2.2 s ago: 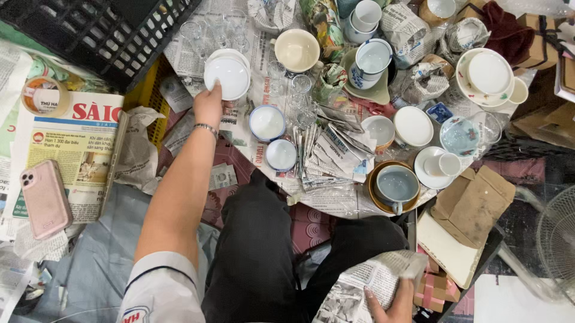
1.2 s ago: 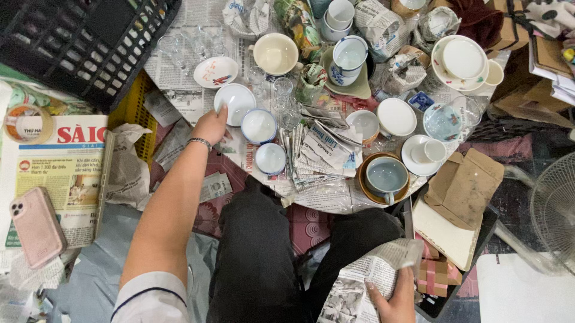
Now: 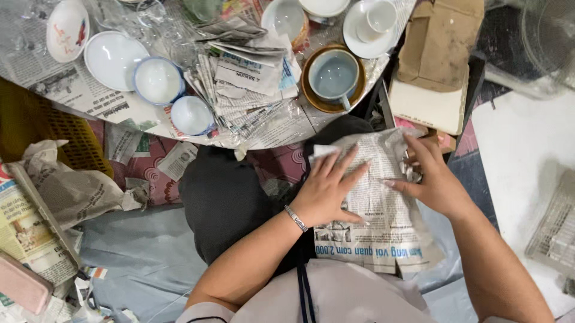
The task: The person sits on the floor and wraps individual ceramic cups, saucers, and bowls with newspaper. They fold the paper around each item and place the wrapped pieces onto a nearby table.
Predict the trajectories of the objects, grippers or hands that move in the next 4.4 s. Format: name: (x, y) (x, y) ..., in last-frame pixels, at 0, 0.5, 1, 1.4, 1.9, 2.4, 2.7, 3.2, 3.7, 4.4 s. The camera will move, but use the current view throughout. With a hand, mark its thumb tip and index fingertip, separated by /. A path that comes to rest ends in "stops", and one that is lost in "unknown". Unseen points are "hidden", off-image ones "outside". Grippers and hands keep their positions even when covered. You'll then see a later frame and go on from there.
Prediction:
small plain white saucer: (116, 60) (116, 60) (116, 60) (116, 60) (116, 60) (117, 64) (105, 68) (400, 220) (372, 189) (367, 198)
newspaper sheet with blue headline: (373, 205) (379, 164) (385, 179) (375, 172) (351, 183) (359, 184) (361, 187) (362, 157) (374, 196) (365, 196)
left hand: (362, 224)/(369, 163) (383, 226)/(396, 179) (379, 227)/(395, 182) (377, 216)/(387, 175) (334, 229)/(331, 203) (113, 80)/(109, 96) (98, 86)/(112, 95) (363, 227)/(363, 220) (357, 194)/(349, 209) (358, 205)/(347, 213)
right hand: (392, 187)/(405, 136) (422, 122)/(415, 88) outside (332, 122)/(316, 98) (359, 198)/(365, 155) (349, 211)/(358, 163) (345, 209)/(357, 160) (350, 193)/(347, 164) (402, 181)/(429, 150) (371, 275)/(370, 261)

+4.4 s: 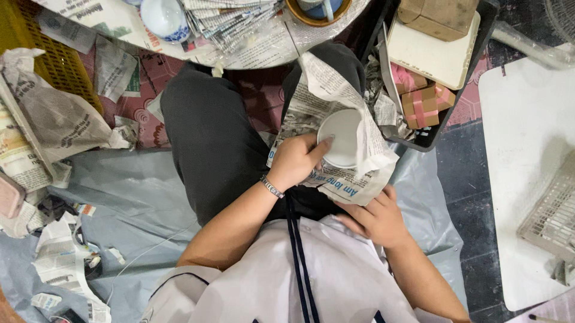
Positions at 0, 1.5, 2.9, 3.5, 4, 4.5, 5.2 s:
newspaper sheet with blue headline: (340, 135) (335, 131) (339, 122) (348, 141) (345, 140) (342, 121) (336, 120)
left hand: (330, 141)/(322, 154) (330, 175)/(339, 153) (331, 171)/(341, 152) (330, 170)/(340, 155) (332, 172)/(344, 155) (333, 171)/(345, 154) (330, 175)/(340, 158)
right hand: (341, 218)/(340, 202) (363, 172)/(368, 151) (393, 140)/(388, 131) (409, 140)/(408, 122) (371, 154)/(366, 147) (362, 160)/(371, 140) (349, 171)/(342, 142)

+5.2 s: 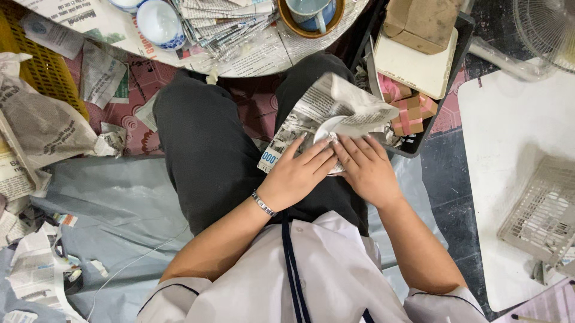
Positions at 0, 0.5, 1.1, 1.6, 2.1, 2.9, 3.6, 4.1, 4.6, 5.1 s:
small plain white saucer: (336, 135) (336, 130) (336, 120) (337, 120) (338, 120) hidden hidden hidden hidden hidden
newspaper sheet with blue headline: (331, 121) (333, 119) (340, 112) (349, 105) (340, 114) (341, 108) (347, 113) (333, 133) (328, 138) (325, 142)
left hand: (324, 173)/(334, 156) (304, 170)/(315, 158) (326, 152)/(322, 151) (348, 121)/(367, 108) (313, 153)/(304, 164) (319, 132)/(319, 124) (332, 147)/(334, 124) (333, 153)/(332, 134) (329, 156)/(332, 133) (324, 152)/(325, 125)
right hand: (342, 172)/(335, 142) (342, 172)/(331, 141) (325, 175)/(331, 147) (326, 159)/(331, 145) (328, 156)/(335, 147) (322, 165)/(324, 151) (342, 170)/(350, 156) (352, 138)/(348, 118) (347, 146)/(343, 130) (333, 148)/(342, 126)

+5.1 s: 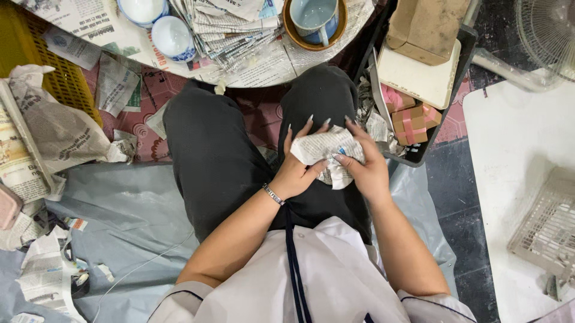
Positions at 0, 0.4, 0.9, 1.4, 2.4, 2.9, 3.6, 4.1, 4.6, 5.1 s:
newspaper sheet with blue headline: (329, 153) (328, 155) (331, 165) (341, 166) (330, 160) (336, 161) (296, 146) (283, 131) (279, 122) (266, 97)
left hand: (328, 163)/(328, 136) (339, 186)/(337, 162) (332, 169)/(339, 145) (334, 181)/(340, 152) (322, 140)/(324, 143) (307, 146)/(336, 146) (269, 122)/(280, 143) (266, 106)/(277, 124) (270, 105)/(272, 122) (241, 82)/(254, 100)
right hand: (337, 159)/(346, 137) (343, 161)/(348, 152) (337, 165)/(341, 154) (342, 163)/(346, 151) (331, 202)/(326, 199) (365, 155)/(355, 148) (324, 137)/(313, 134) (313, 115)/(309, 136) (307, 105)/(304, 129) (290, 97)/(290, 91)

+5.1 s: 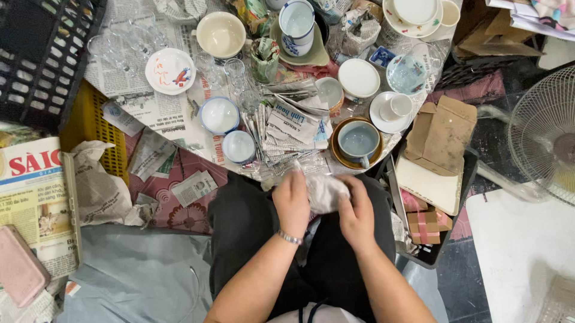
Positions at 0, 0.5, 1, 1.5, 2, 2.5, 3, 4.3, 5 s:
newspaper sheet with blue headline: (325, 193) (338, 163) (385, 54) (366, 26) (363, 18) stops
newspaper sheet with red Saigon masthead: hidden hidden hidden hidden hidden hidden hidden (356, 217) (346, 225)
left hand: (299, 171)/(304, 185) (314, 156)/(324, 146) (312, 145)/(336, 143) (324, 145)/(339, 147) (338, 156)/(344, 147) (304, 140)/(315, 136) (307, 138)/(295, 118) (365, 248)/(353, 202) (343, 237)/(335, 239)
right hand: (341, 191)/(339, 184) (360, 165)/(349, 155) (407, 55)/(402, 56) (385, 18)/(389, 33) (379, 12)/(398, 15) (305, 127)/(310, 97) (310, 94)/(313, 63) (374, 228)/(372, 227) (364, 232)/(361, 232)

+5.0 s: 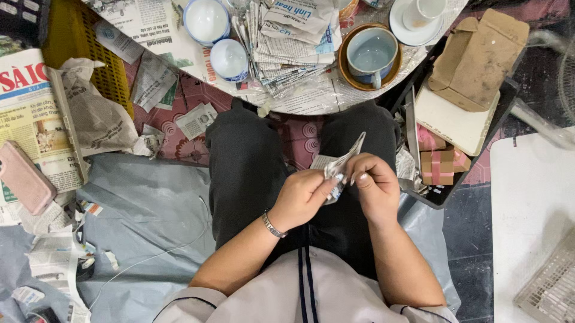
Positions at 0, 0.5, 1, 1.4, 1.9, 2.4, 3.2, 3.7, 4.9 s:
newspaper sheet with red Saigon masthead: (340, 169) (320, 169) (338, 171) (340, 170) (371, 178) (380, 183) (355, 185) (355, 189) (344, 167)
round white dish with thin rim line: outside outside outside outside outside outside outside outside (374, 178)
left hand: (336, 182)/(329, 184) (321, 171)/(302, 179) (287, 153)/(291, 160) (289, 152)/(287, 147) (342, 193)/(333, 153) (338, 229)/(337, 222) (380, 217)/(387, 196) (370, 238)/(389, 184) (347, 216)/(359, 168)
right hand: (358, 175)/(356, 176) (309, 204)/(333, 146) (372, 162)/(366, 150) (382, 168)/(388, 145) (411, 165)/(403, 159) (422, 146)/(415, 140) (402, 141)/(400, 138) (373, 25)/outside (378, 195)/(370, 186)

